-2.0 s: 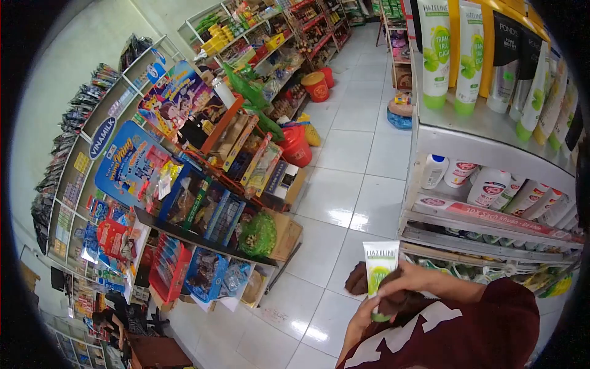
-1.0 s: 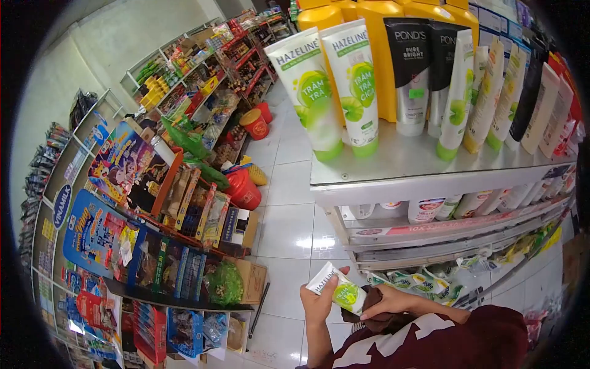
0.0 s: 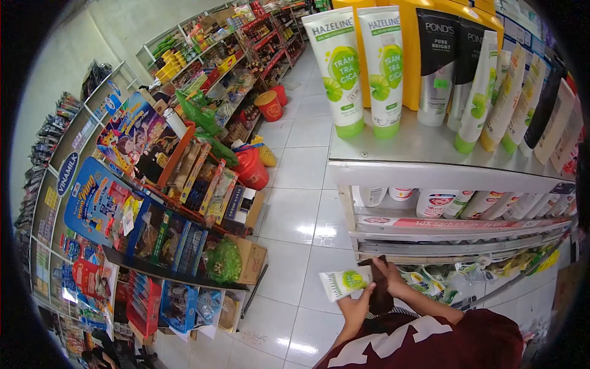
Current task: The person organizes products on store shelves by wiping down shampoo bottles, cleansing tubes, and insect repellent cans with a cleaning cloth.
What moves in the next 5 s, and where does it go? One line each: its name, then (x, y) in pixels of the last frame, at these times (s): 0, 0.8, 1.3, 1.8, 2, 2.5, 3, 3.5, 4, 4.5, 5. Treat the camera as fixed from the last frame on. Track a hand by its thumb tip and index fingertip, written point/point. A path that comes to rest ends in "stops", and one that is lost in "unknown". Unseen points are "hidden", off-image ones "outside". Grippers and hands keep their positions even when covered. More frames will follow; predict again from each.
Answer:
brown cleaning cloth: (379, 288) (397, 293) (375, 287) (380, 296) (378, 300) (391, 302) (389, 303) (362, 300) (311, 289) (337, 251) (340, 264)
white and green Hazeline tube: (347, 281) (360, 149) (417, 84) (413, 84) (420, 82) (426, 82) stops
white and green Hazeline tube: (478, 94) (478, 94) (478, 94) (478, 94) (478, 94) (478, 94) (481, 89) (400, 275) (315, 251) (345, 286) (339, 286)
left hand: (371, 285)/(349, 273) (403, 170)/(384, 144) (412, 135)/(398, 112) (419, 148)/(398, 139) (418, 140)/(402, 133) (423, 135)/(404, 128) (482, 139)/(453, 126) (386, 263)/(367, 246) (346, 304)/(335, 288) (354, 301)/(345, 281) (347, 300)/(339, 284)
right hand: (375, 261)/(372, 270) (396, 283)/(395, 286) (374, 279)/(374, 282) (378, 292)/(380, 296) (374, 298)/(378, 301) (389, 299)/(394, 304) (387, 303)/(391, 297) (394, 288)/(395, 283) (320, 294)/(315, 263) (342, 246)/(331, 233) (343, 255)/(336, 254)

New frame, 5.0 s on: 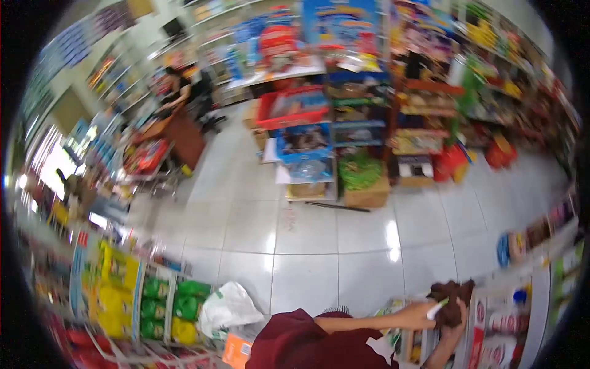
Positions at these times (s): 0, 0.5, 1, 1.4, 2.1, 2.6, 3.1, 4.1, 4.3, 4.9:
brown cleaning cloth: (451, 301) (430, 285) (410, 288) (410, 298) (440, 320) outside outside outside outside outside
white and green Hazeline tube: (437, 309) (421, 293) (397, 299) (415, 306) (450, 318) outside hidden outside hidden hidden
left hand: (432, 323)/(440, 308) (418, 309)/(418, 300) (400, 309)/(400, 304) (404, 318)/(401, 316) (421, 339)/(426, 333) (442, 368)/outside unknown
right hand: (461, 301)/(457, 293) (438, 270)/(424, 265) (418, 284)/(416, 289) (417, 299)/(410, 297) (441, 328)/(454, 308) outside outside outside outside outside

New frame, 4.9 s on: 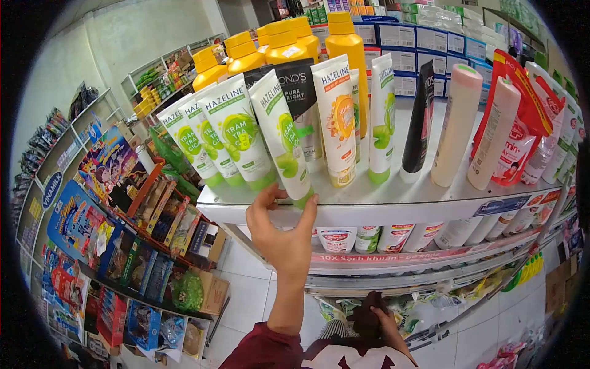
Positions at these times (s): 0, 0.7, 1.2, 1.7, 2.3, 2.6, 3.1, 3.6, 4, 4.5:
brown cleaning cloth: (369, 318) (373, 324) (373, 328) (377, 315) (366, 323) (364, 323) (362, 302) (356, 319) (354, 294) (335, 316)
pair of Hazeline tubes, orange and small green: (338, 121) (338, 121) (338, 121) (338, 121) (339, 119) (344, 122) (300, 291) (336, 279) (328, 284) (281, 297)
left hand: (313, 200)/(278, 184) (303, 201)/(281, 188) (297, 186)/(277, 176) (293, 183)/(275, 176) (344, 176)/(324, 168) (348, 184)/(329, 188) (327, 315)/(312, 299) (334, 300)/(330, 291) (329, 304)/(330, 301) (289, 313)/(289, 305)
right hand: (373, 308)/(371, 304) (381, 313)/(375, 314) (380, 319)/(374, 318) (387, 307)/(379, 307) (377, 314)/(371, 314) (364, 319)/(357, 315) (374, 291)/(352, 291) (357, 310)/(356, 302) (355, 286)/(353, 278) (327, 316)/(321, 291)

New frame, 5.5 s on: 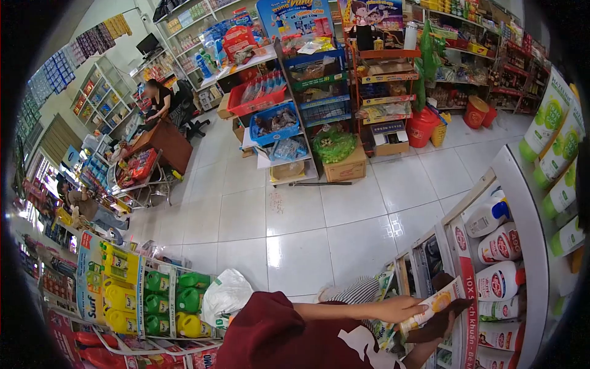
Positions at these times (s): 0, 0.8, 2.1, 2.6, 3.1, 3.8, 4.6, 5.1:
brown cleaning cloth: (438, 321) (417, 335) (449, 364) (441, 317) (463, 354) outside outside outside
pair of Hazeline tubes, orange and small green: (435, 305) (429, 308) (414, 364) (431, 322) (438, 347) hidden hidden hidden
left hand: (426, 305)/(418, 315) (419, 315)/(408, 313) (423, 352)/(416, 367) (420, 305)/(426, 316) (410, 341)/(418, 338) unknown
right hand: (452, 315)/(450, 305) (430, 325)/(438, 314) outside/(463, 358) (447, 330)/(447, 315) (446, 356)/(460, 348) outside outside outside

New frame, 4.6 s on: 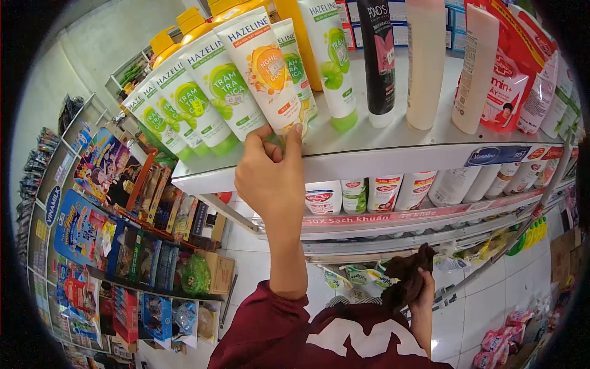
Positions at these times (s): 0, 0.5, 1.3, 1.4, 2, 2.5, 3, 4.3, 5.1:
brown cleaning cloth: (408, 277) (407, 277) (281, 269) (283, 274) (352, 274) (325, 269) (309, 270) (341, 297) (352, 266)
white and green Hazeline tube: (332, 57) (334, 58) (286, 290) (277, 293) (348, 285) (324, 305) (312, 306) (312, 276) (314, 276)
left hand: (299, 131)/(270, 135) (348, 112)/(319, 104) (297, 295)/(288, 279) (295, 300)/(289, 284) (357, 287)/(355, 269) (307, 284)/(333, 289) (307, 283)/(334, 283) (315, 269)/(331, 269) (325, 273)/(318, 263)
right hand: (422, 271)/(418, 262) (422, 269)/(416, 257) (278, 270)/(276, 251) (280, 271)/(277, 256) (346, 257)/(339, 258) (319, 250)/(315, 257) (307, 263)/(307, 257) (350, 305)/(345, 290) (356, 259)/(350, 256)

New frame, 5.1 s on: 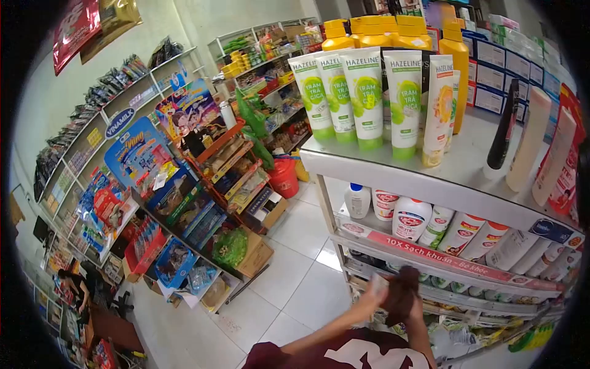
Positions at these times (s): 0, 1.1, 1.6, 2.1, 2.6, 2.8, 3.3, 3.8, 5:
brown cleaning cloth: (401, 295) (428, 310) (466, 298) (433, 314) (446, 323) (444, 326) (429, 337) (425, 303) outside
white and green Hazeline tube: (378, 288) (415, 278) (464, 305) (478, 127) (470, 116) (468, 114) (472, 115) (472, 115) hidden
black and pink Pond's tube: (503, 127) (503, 127) (503, 127) (503, 127) (503, 127) (503, 127) (504, 121) (403, 277) outside
left hand: (387, 289)/(382, 279) (409, 262)/(421, 262) (452, 298)/(464, 280) (472, 162)/(466, 140) (467, 167)/(457, 150) (467, 162)/(456, 149) (504, 169)/(491, 154) (414, 296)/(396, 256) outside
right hand: (408, 290)/(403, 285) (430, 301)/(436, 284) (474, 299)/(477, 281) (442, 305)/(448, 291) (453, 315)/(464, 307) (441, 321)/(460, 312) (435, 341)/(436, 330) (424, 289)/(418, 274) outside

